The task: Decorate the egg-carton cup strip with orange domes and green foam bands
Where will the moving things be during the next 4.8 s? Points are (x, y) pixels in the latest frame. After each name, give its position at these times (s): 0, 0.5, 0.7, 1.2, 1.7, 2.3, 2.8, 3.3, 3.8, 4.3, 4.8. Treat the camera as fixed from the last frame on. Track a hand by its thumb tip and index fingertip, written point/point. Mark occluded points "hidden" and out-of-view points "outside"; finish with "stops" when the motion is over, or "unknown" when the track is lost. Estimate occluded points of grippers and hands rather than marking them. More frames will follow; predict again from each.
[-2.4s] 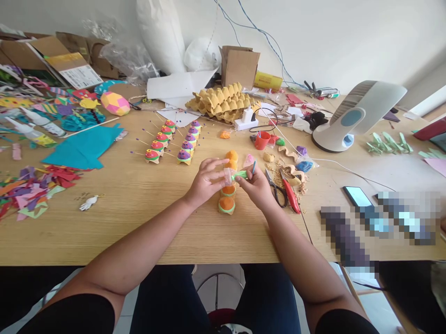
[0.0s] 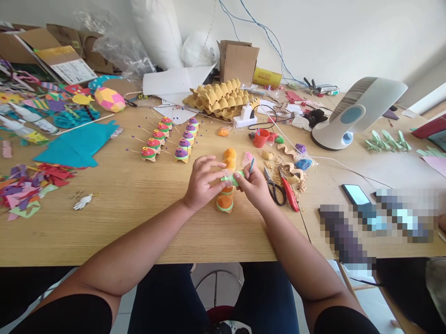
left hand: (228, 179)/(228, 177) (228, 179)/(228, 177) (228, 179)/(230, 176) (229, 181)/(229, 179) (222, 173)/(222, 172) (227, 179)/(222, 168) (225, 180)/(221, 171) (225, 179)/(222, 171) (226, 180)/(222, 170) (230, 189)/(229, 174) (230, 185)/(222, 161)
right hand: (234, 172)/(247, 178) (234, 173)/(247, 175) (233, 178)/(246, 174) (231, 179)/(245, 174) (234, 176)/(247, 173) (240, 170)/(249, 174) (244, 170)/(247, 174) (239, 175)/(243, 176) (237, 176)/(247, 175) (234, 179)/(245, 176) (238, 175)/(245, 179)

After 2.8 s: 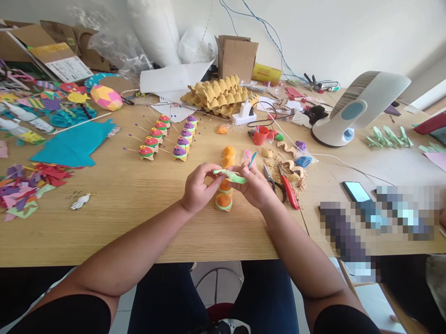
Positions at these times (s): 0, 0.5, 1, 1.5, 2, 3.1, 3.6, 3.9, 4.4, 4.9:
green foam clay in clear bag: (236, 178) (233, 176) (237, 173) (237, 176) (235, 178) hidden hidden (259, 175) stops
thin green foam band: hidden hidden hidden hidden (222, 162) hidden (233, 173) (228, 176) (230, 180) (240, 177)
small blue craft tool: (252, 160) (247, 162) (252, 161) (249, 162) (246, 163) (255, 171) (251, 173) (250, 173) (248, 173) (253, 169)
left hand: (224, 178)/(219, 169) (223, 177)/(221, 169) (224, 178)/(220, 168) (228, 187)/(228, 172) (229, 183)/(220, 158) unknown
right hand: (242, 168)/(246, 171) (237, 173)/(242, 174) (235, 174)/(246, 172) (232, 176)/(244, 174) (236, 173)/(243, 177) (248, 161)/(256, 174) (234, 168)/(231, 181) (229, 175)/(229, 184) (233, 176)/(237, 190) (239, 167)/(236, 182)

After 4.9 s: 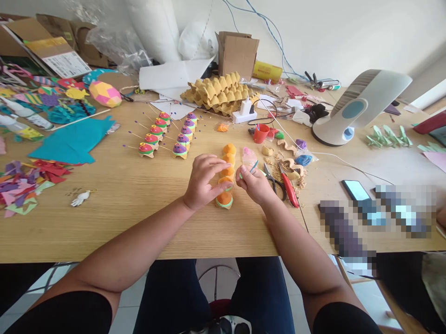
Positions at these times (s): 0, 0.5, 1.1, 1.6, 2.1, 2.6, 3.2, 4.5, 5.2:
thin green foam band: (240, 174) (230, 177) (233, 174) (236, 173) (233, 175) (230, 177) (229, 176) (228, 177) (226, 172)
small blue craft tool: (254, 167) (247, 176) (251, 166) (248, 168) (251, 165) (246, 169) (248, 171) (247, 177) (262, 160)
left hand: (233, 184)/(230, 166) (235, 187)/(234, 177) (233, 181)/(232, 166) (230, 186)/(232, 177) (222, 176)/(229, 162) (230, 178)/(229, 176) (230, 178)/(230, 175) (227, 179)/(226, 178) (227, 173)/(227, 170)
right hand: (240, 165)/(237, 180) (229, 173)/(233, 187) (232, 173)/(231, 173) (237, 163)/(237, 183) (240, 162)/(236, 176) (235, 167)/(240, 188) (231, 173)/(231, 185) (227, 176)/(226, 185) (246, 163)/(248, 172)

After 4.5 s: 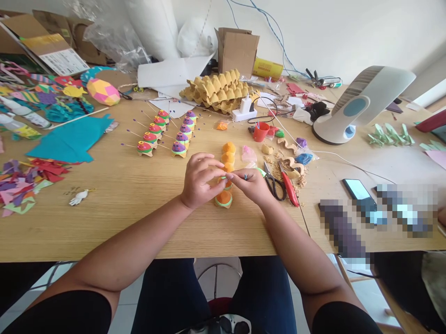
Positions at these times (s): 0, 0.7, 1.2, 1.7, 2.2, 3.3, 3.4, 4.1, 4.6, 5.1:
small blue craft tool: (246, 176) (262, 159) (249, 164) (247, 166) (244, 166) (248, 162) (245, 164) (247, 166) stops
left hand: (226, 177)/(225, 177) (226, 172)/(226, 169) (227, 173)/(229, 170) (229, 176)/(234, 165) (227, 174)/(232, 169) (232, 180)/(233, 169) (233, 182)/(234, 169) (231, 179)/(231, 173) (218, 166)/(220, 159) (224, 171)/(226, 166)
right hand: (226, 175)/(226, 184) (246, 162)/(248, 170) (231, 170)/(232, 175) (229, 171)/(231, 177) (232, 170)/(233, 179) (238, 162)/(233, 178) (234, 165)/(232, 180) (230, 176)/(231, 176) (234, 167)/(233, 171) (234, 166)/(233, 175)

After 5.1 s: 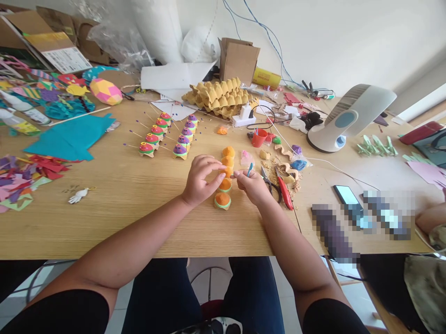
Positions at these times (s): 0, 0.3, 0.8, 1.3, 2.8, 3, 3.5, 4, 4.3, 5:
small blue craft tool: (249, 170) (243, 175) (246, 171) (246, 169) (246, 168) (248, 168) (248, 166) (244, 169) (242, 173) (240, 177)
left hand: (224, 174)/(226, 169) (231, 181)/(231, 177) (229, 176)/(230, 173) (228, 176)/(228, 174) (223, 169)/(223, 167) (222, 168)/(222, 165) (221, 167)/(221, 165) (222, 170)/(221, 169) (221, 174)/(221, 173) (217, 175)/(218, 174)
right hand: (234, 169)/(233, 178) (231, 171)/(240, 186) (229, 175)/(228, 178) (230, 172)/(232, 178) (235, 166)/(237, 175) (232, 170)/(236, 172) (235, 168)/(236, 171) (234, 172)/(235, 176) (232, 177)/(232, 179) (231, 179)/(232, 181)

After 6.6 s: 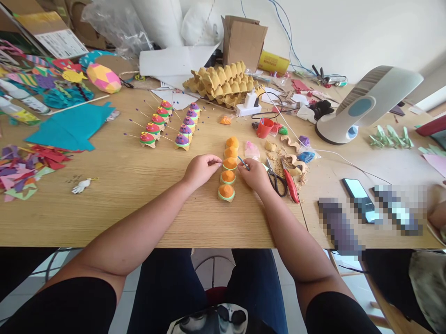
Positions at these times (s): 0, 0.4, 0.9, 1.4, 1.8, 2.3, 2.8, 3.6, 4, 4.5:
thin green foam band: (229, 169) (230, 169) (230, 169) (230, 169) (231, 169) (230, 162) stops
small blue craft tool: (243, 162) (244, 164) (250, 166) (242, 165) (245, 168) (247, 159) (248, 158) (250, 154) stops
left hand: (221, 164)/(222, 163) (209, 164)/(216, 164) (210, 163)/(217, 162) (216, 164)/(219, 166) (220, 164)/(221, 169) (220, 161)/(223, 160) (224, 155)/(232, 159) (224, 157)/(230, 163) stops
right hand: (239, 167)/(238, 168) (244, 170)/(240, 168) (246, 170)/(243, 167) (241, 167)/(239, 169) (240, 168)/(237, 173) (236, 163)/(238, 165) (238, 162)/(240, 164) (241, 159)/(244, 168) stops

